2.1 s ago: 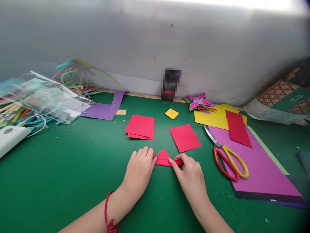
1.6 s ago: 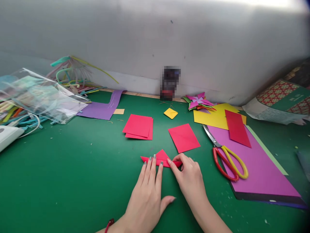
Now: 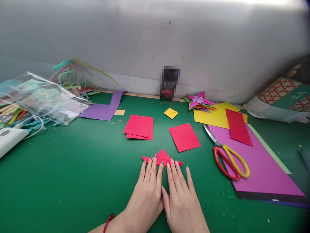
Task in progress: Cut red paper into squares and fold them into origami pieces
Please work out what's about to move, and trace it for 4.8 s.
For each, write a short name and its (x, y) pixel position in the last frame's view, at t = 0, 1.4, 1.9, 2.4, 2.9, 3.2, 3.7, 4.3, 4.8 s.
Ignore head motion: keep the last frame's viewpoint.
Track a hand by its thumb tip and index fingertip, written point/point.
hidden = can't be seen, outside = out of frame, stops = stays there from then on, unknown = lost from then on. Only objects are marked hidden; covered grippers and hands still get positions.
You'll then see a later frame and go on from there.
left hand: (165, 187)/(165, 165) (161, 187)/(164, 164) (164, 184)/(167, 165) (163, 185)/(164, 165) (161, 188)/(171, 169) (161, 187)/(168, 167) (164, 189)/(166, 167) (163, 189)/(167, 167) (163, 189)/(164, 166)
right hand: (164, 188)/(165, 167) (167, 181)/(166, 165) (172, 184)/(166, 166) (172, 183)/(165, 165) (169, 183)/(166, 166) (172, 182)/(166, 166) (174, 181)/(166, 164) (166, 179)/(165, 164) (167, 181)/(166, 165)

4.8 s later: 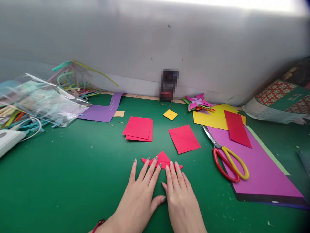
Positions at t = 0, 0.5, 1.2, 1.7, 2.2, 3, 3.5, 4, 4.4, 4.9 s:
left hand: (163, 192)/(164, 168) (160, 190)/(162, 167) (163, 189)/(161, 165) (161, 190)/(165, 167) (161, 190)/(162, 168) (161, 190)/(163, 168) (160, 189)/(163, 167) (162, 189)/(164, 165) stops
right hand: (167, 183)/(165, 167) (166, 182)/(165, 166) (170, 182)/(166, 166) (171, 185)/(165, 167) (170, 185)/(166, 167) (170, 182)/(165, 166) (173, 180)/(167, 164) (174, 185)/(167, 166) stops

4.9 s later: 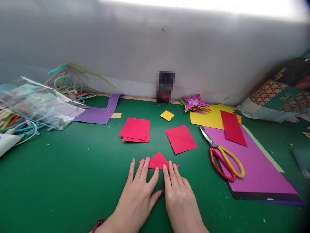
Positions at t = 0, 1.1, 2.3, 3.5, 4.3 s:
folded red origami paper: (159, 162) (159, 162) (159, 162) (158, 161) (166, 164)
left hand: (159, 187)/(159, 169) (162, 194)/(159, 172) (160, 195)/(152, 170) (141, 165)/(148, 164) (158, 164)/(162, 178)
right hand: (172, 185)/(164, 167) (168, 187)/(162, 170) (170, 187)/(164, 170) (173, 169)/(168, 163) (173, 154)/(167, 160)

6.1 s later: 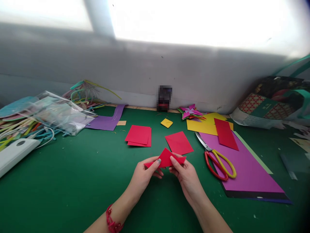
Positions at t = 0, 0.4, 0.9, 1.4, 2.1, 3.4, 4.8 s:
folded red origami paper: (165, 159) (167, 159) (168, 169) (168, 170) (168, 170) (163, 169) (165, 162)
left hand: (161, 159)/(166, 161) (158, 158)/(165, 164) (161, 172)/(171, 169) (162, 174)/(170, 172) (161, 172)/(170, 168) (162, 163)/(163, 163) (165, 165)/(169, 161)
right hand: (173, 159)/(170, 156) (174, 158)/(172, 154) (171, 160)/(169, 157) (169, 162)/(169, 163) (170, 161)/(168, 158) (168, 172)/(164, 167) (170, 164)/(170, 167)

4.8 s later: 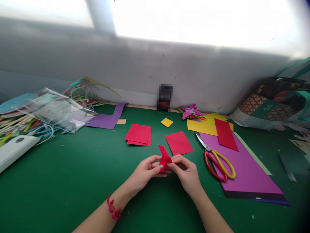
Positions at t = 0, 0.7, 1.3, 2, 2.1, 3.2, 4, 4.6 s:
folded red origami paper: (165, 161) (167, 174) (169, 172) (167, 174) (167, 172) (171, 167) stops
left hand: (164, 165)/(168, 160) (165, 166)/(167, 163) (164, 164)/(165, 163) (165, 165)/(166, 172) (164, 165)/(166, 169) (162, 163)/(168, 156) (160, 160)/(165, 159) (160, 160)/(164, 160)
right hand: (169, 163)/(170, 166) (172, 160)/(170, 160) (173, 160)/(174, 163) (171, 162)/(172, 164) (172, 161)/(171, 162) (173, 161)/(168, 153) (175, 162)/(169, 152) (175, 162)/(169, 150)

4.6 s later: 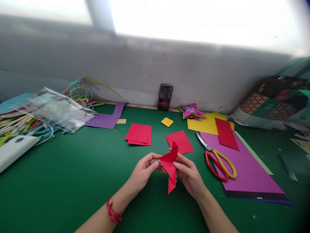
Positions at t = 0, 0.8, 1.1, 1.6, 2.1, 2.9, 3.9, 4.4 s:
folded red origami paper: (170, 165) (171, 166) (171, 166) (165, 163) (161, 159) (160, 166) (159, 168) (162, 174)
left hand: (161, 160)/(164, 160) (160, 161)/(164, 161) (165, 175)/(170, 161) (163, 168)/(167, 170) (164, 163)/(160, 157) (159, 159)/(162, 159) (158, 158)/(158, 161) (161, 162)/(161, 165)
right hand: (175, 162)/(170, 149) (175, 163)/(169, 152) (173, 163)/(168, 152) (169, 165)/(162, 156) (165, 164)/(160, 160) (166, 163)/(159, 163) (164, 165)/(159, 166) (164, 166)/(163, 178)

